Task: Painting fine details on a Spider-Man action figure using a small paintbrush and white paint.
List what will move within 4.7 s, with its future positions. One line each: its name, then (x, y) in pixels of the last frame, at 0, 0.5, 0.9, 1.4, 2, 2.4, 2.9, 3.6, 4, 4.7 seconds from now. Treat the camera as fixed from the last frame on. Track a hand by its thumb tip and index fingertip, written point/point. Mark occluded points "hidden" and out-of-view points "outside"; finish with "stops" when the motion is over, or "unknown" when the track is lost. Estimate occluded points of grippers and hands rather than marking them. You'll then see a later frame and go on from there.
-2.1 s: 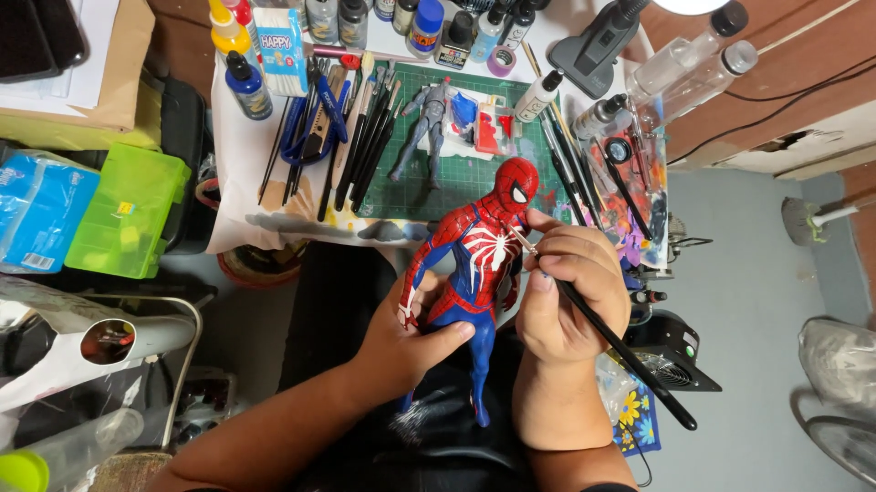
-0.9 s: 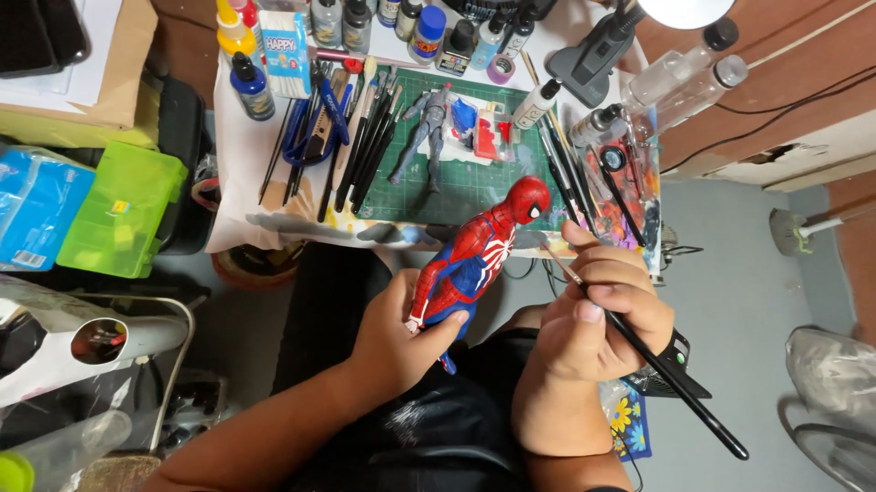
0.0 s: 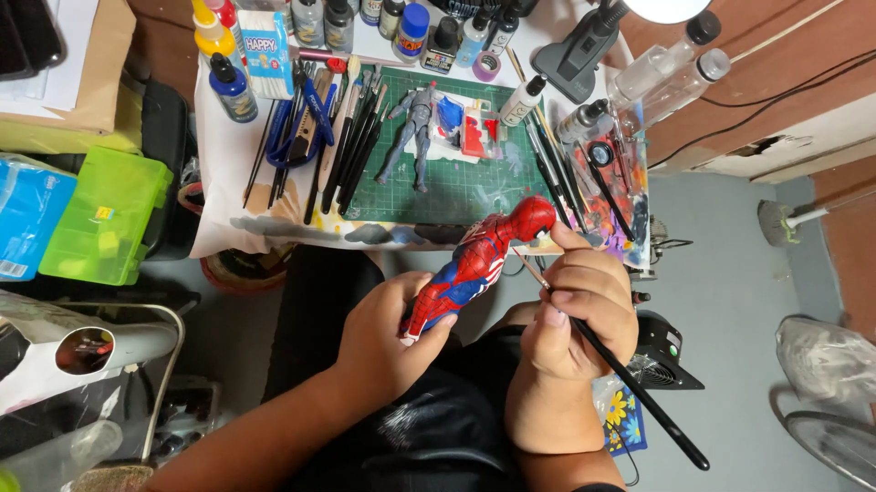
long black fine-tipped paintbrush: (609, 358) (608, 378) stops
right hand: (556, 307)/(559, 301) (554, 328)/(560, 323) (550, 326)/(558, 317) stops

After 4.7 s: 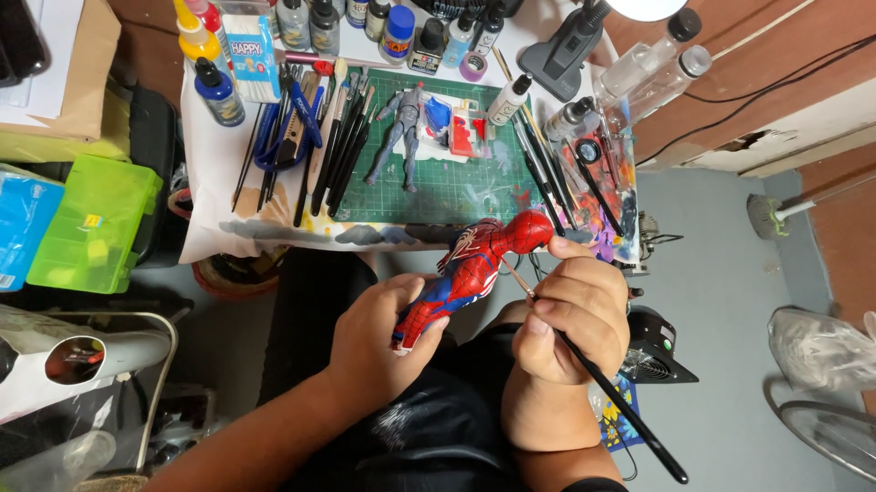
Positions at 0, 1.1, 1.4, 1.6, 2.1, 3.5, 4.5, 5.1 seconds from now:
left hand: (438, 322)/(415, 290) (439, 322)/(414, 289) (440, 319)/(433, 302) (439, 319)/(433, 308) (440, 316)/(430, 305) (440, 317)/(430, 301) (440, 326)/(417, 291) (441, 325)/(418, 291)

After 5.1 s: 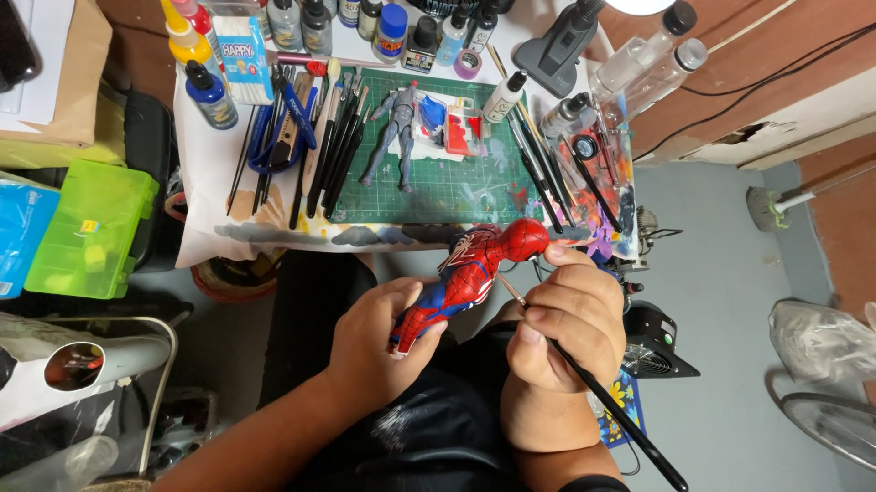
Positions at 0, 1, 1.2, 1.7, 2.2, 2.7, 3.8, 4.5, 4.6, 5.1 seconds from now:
red and blue Spider-Man figure: (453, 283) (454, 283) (454, 282) (455, 282) (454, 282) (455, 284) (454, 285) (411, 270) (408, 271) (397, 263)
long black fine-tipped paintbrush: (591, 381) (593, 385) (593, 383) (596, 383) (596, 384) (595, 384) (593, 385) (631, 243) (576, 171) (509, 120)
left hand: (439, 325)/(415, 292) (438, 326)/(416, 291) (437, 325)/(413, 290) (438, 326)/(413, 290) (438, 326)/(415, 290) (438, 327)/(417, 292) (438, 327)/(415, 293) (408, 310)/(392, 267) (403, 308)/(385, 264) (395, 301)/(380, 263)
right hand: (528, 326)/(534, 317) (528, 326)/(534, 321) (530, 325)/(534, 319) (532, 324)/(538, 318) (530, 329)/(536, 320) (531, 328)/(536, 320) (529, 330)/(536, 322) (583, 209)/(580, 203) (537, 154)/(531, 151) (484, 126)/(487, 121)

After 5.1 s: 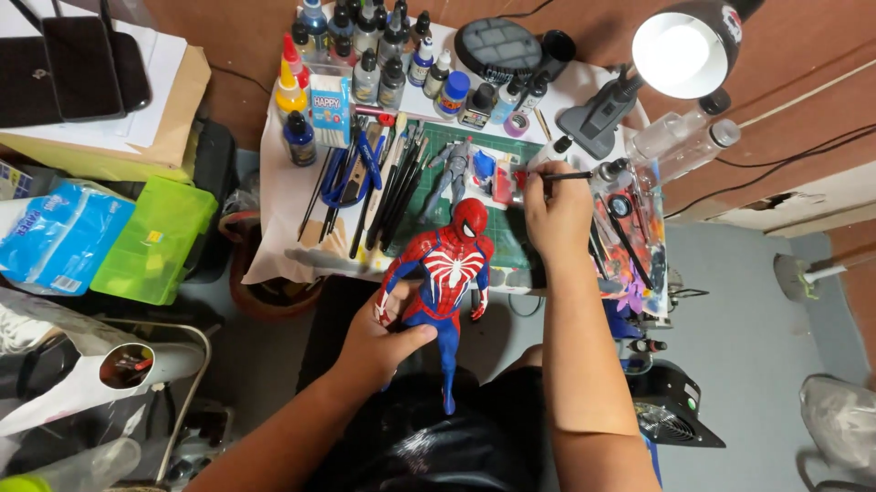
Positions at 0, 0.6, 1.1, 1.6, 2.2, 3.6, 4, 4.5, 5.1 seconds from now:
red and blue Spider-Man figure: (442, 297) (443, 298) (464, 309) (481, 324) (487, 325) (504, 348) (502, 346) (499, 344) (493, 329)
long black fine-tipped paintbrush: (554, 176) (598, 189) (678, 324) (702, 364) (701, 335) (699, 367) (703, 361) (714, 355) (658, 301)
left hand: (437, 332)/(426, 295) (445, 327)/(434, 296) (461, 345)/(455, 316) (464, 368)/(461, 337) (473, 364)/(491, 342) (492, 394)/(489, 362) (488, 390)/(484, 361) (487, 385)/(482, 359) (495, 369)/(483, 346)
right hand: (531, 179)/(533, 175) (565, 180)/(561, 179) (629, 298)/(632, 288) (657, 338)/(655, 322) (651, 309)/(653, 295) (633, 323)/(628, 313) (638, 323)/(635, 311) (661, 324)/(652, 315) (629, 289)/(621, 284)

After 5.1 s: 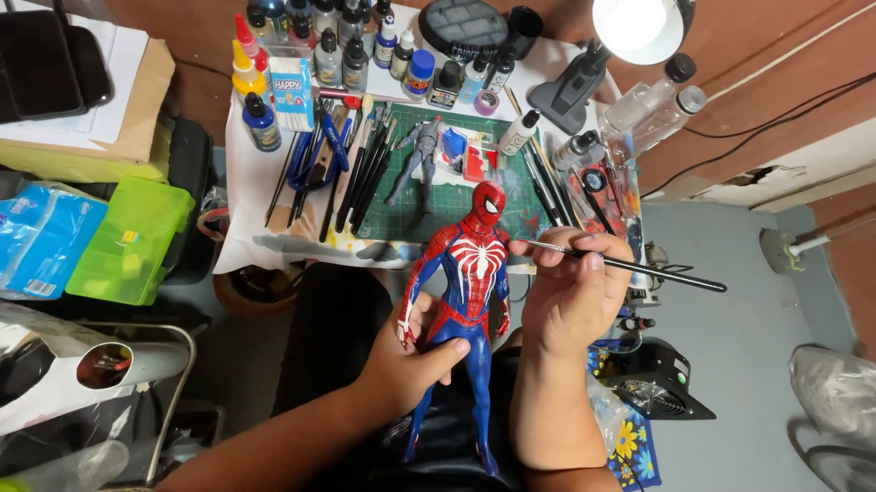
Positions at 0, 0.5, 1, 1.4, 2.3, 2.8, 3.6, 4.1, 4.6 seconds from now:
red and blue Spider-Man figure: (464, 306) (462, 305) (462, 305) (461, 310) (467, 304) (466, 297) (458, 309) (460, 324) (461, 323)
long black fine-tipped paintbrush: (619, 264) (607, 257) (605, 258) (598, 255) (652, 315) (667, 323) (695, 354) (692, 387) (686, 392)
left hand: (467, 344)/(456, 323) (467, 350)/(449, 313) (465, 351)/(452, 312) (466, 356)/(441, 314) (460, 340)/(455, 300) (456, 327)/(446, 285) (450, 333)/(456, 287) (450, 347)/(456, 305) (449, 348)/(454, 306)
right hand: (590, 254)/(583, 250) (584, 252)/(574, 245) (580, 253)/(571, 247) (578, 253)/(566, 246) (617, 313)/(606, 299) (643, 319)/(632, 304) (672, 349)/(656, 335) (641, 376)/(625, 363) (626, 372)/(613, 360)

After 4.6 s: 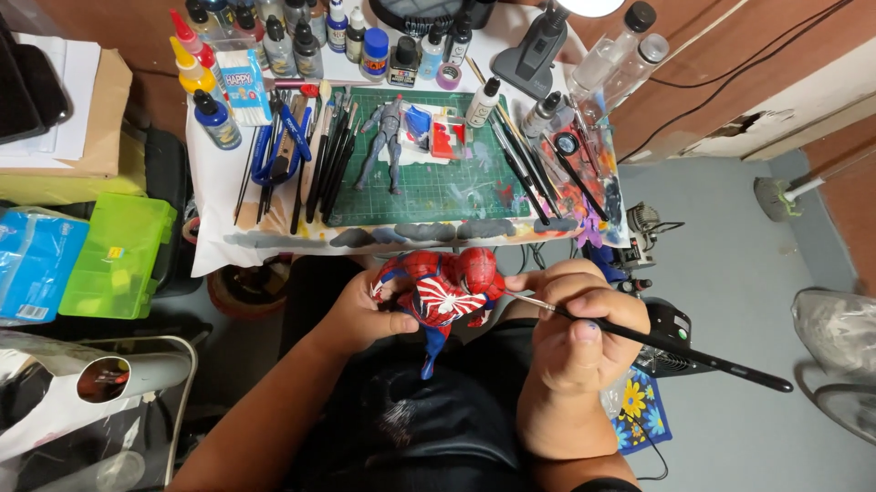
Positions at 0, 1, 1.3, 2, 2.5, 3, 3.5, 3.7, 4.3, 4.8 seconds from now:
right hand: (589, 326)/(578, 316) (563, 320)/(558, 313) stops

